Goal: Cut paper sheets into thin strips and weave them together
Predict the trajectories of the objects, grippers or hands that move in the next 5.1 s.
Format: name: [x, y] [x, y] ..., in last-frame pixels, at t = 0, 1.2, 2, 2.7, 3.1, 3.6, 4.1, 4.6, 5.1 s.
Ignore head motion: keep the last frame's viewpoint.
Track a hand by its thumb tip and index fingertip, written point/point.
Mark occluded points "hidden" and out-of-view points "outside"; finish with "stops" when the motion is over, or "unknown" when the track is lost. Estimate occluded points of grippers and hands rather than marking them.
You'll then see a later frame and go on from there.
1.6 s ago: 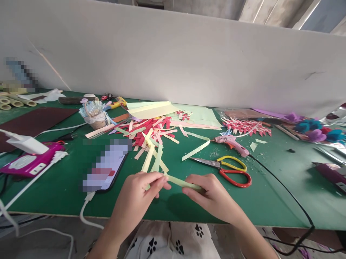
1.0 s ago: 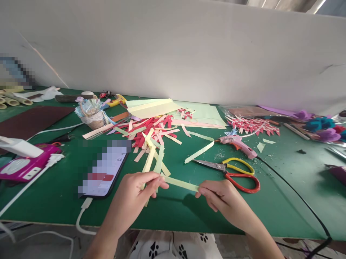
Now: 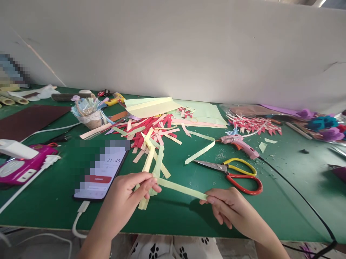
folded light green paper strip: [182, 189] [194, 193] [193, 203] [204, 202] [206, 209] [206, 244] [207, 220] [210, 203] [211, 207]
scissors with red and yellow handles: [228, 170] [228, 170] [228, 170] [228, 188] [225, 162] [196, 170] [231, 185] [217, 204] [217, 205]
left hand: [154, 179]/[156, 189] [186, 180]/[182, 197] [185, 181]/[182, 198] [192, 176]/[188, 196] [192, 182]/[188, 200] [188, 200]/[179, 223] [190, 183]/[184, 201] [190, 171]/[184, 191] [192, 170]/[184, 191]
right hand: [209, 197]/[209, 216] [206, 186]/[201, 187] [233, 174]/[228, 166] [223, 194]/[235, 206] [221, 171]/[226, 174] [199, 179]/[199, 174] [223, 188]/[228, 196] [210, 212]/[227, 217] [206, 212]/[224, 216]

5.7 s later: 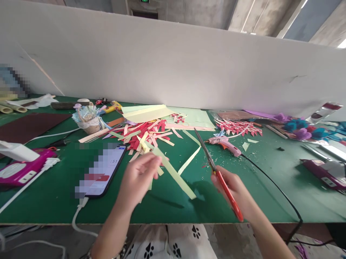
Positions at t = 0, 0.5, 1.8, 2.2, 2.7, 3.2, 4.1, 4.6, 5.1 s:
folded light green paper strip: [174, 173] [141, 167] stops
long light green paper strip: [198, 150] [198, 150] [183, 135] [184, 139] [185, 143] [186, 147] [199, 142] [187, 148] [187, 152]
scissors with red and yellow handles: [217, 173] [230, 177] hidden hidden [237, 186] stops
left hand: [159, 157]/[160, 169] [138, 169]/[145, 166] [183, 158]/[188, 164] [182, 160]/[186, 170] [185, 165]/[188, 173] [181, 174]/[184, 185] [154, 196]/[146, 207] [184, 170]/[182, 179] [176, 172]/[181, 186]
right hand: [208, 177]/[219, 186] [233, 181]/[240, 184] [178, 133]/[183, 138] [181, 134]/[187, 139] [182, 136]/[190, 140] [189, 133]/[193, 139] [203, 131]/[208, 136] [187, 141]/[190, 147] [190, 142]/[193, 148]

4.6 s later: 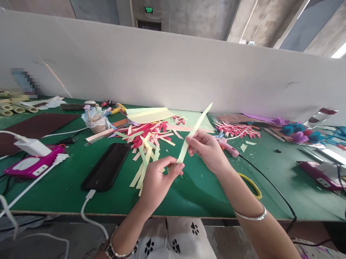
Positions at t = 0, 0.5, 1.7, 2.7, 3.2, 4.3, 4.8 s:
long light green paper strip: [187, 144] [187, 147] [187, 150] [183, 156] [180, 157] [180, 161] [181, 162]
left hand: [184, 163]/[182, 172] [176, 165]/[180, 178] [179, 164]/[180, 174] [179, 164]/[175, 180] [174, 166]/[174, 177] [171, 165]/[173, 180] [175, 171]/[175, 182]
right hand: [186, 138]/[189, 144] [189, 139]/[193, 145] [190, 142]/[192, 148] [186, 143]/[190, 148] [185, 143]/[189, 149] [184, 148]/[188, 154] [185, 149]/[188, 154]

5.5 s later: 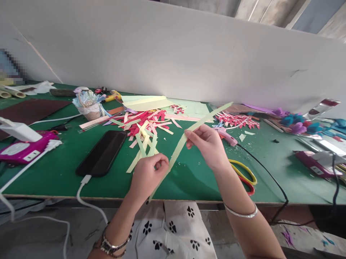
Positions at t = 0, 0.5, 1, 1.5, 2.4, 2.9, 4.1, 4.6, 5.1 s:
long light green paper strip: [180, 146] [181, 146] [178, 144] [183, 142] [184, 137] [173, 139] [163, 168] [164, 171] [165, 165]
left hand: [162, 163]/[165, 170] [122, 144]/[109, 134] [178, 159]/[177, 147] [170, 156]/[175, 168] [154, 158]/[158, 172] [163, 152]/[168, 164] [159, 169]/[150, 180] [148, 171]/[135, 177] [146, 161]/[133, 173]
right hand: [185, 131]/[190, 138] [186, 132]/[190, 139] [179, 135]/[182, 141] [188, 133]/[191, 138] [194, 135]/[197, 136] [178, 147]/[176, 154] [164, 169]/[159, 169] [170, 180]/[174, 179] [182, 163]/[189, 175]

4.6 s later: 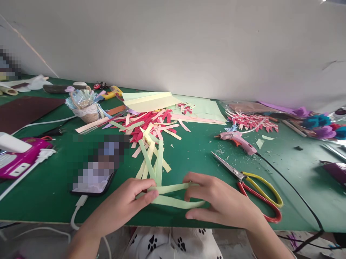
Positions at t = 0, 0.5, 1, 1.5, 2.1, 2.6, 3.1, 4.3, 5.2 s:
long light green paper strip: [176, 196] [178, 189] [182, 193] [182, 194] [185, 183] [190, 191] [189, 186] [183, 172] [194, 194]
left hand: [156, 194]/[141, 202] [154, 183]/[138, 197] [174, 188]/[159, 202] [174, 190]/[166, 212] [175, 180]/[178, 201] [181, 188]/[174, 196] [176, 183]/[175, 188] [153, 174]/[151, 180] [198, 205]/[200, 173]
right hand: [186, 212]/[188, 206] [201, 190]/[210, 206] [184, 205]/[185, 204] [190, 189]/[192, 203] [198, 176]/[200, 191] [183, 191]/[195, 197] [187, 188]/[187, 194] [211, 171]/[207, 174] [218, 194]/[205, 193]

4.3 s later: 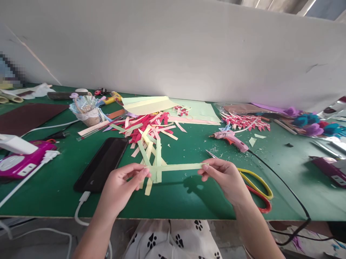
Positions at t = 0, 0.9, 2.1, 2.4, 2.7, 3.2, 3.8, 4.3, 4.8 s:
long light green paper strip: [177, 167] [185, 183] [184, 187] [183, 183] [185, 181] [184, 185] [192, 173] [175, 173] [175, 163]
bunch of pale yellow paper strips: [145, 158] [145, 158] [145, 158] [145, 158] [145, 158] [147, 149] [147, 142] [155, 138] [204, 114]
left hand: [150, 169]/[149, 175] [189, 192]/[191, 166] [166, 171]/[167, 177] [167, 166]/[161, 158] [167, 170]/[168, 159] [165, 167]/[167, 168] [168, 169]/[165, 177] [154, 164]/[158, 162] [154, 158]/[152, 163]
right hand: [202, 165]/[199, 169] [205, 182]/[195, 182] [164, 159]/[165, 167] [161, 152]/[162, 156] [155, 146]/[146, 146] [152, 144]/[146, 147] [159, 131]/[153, 129] [167, 123]/[170, 123] [223, 95]/[218, 101]

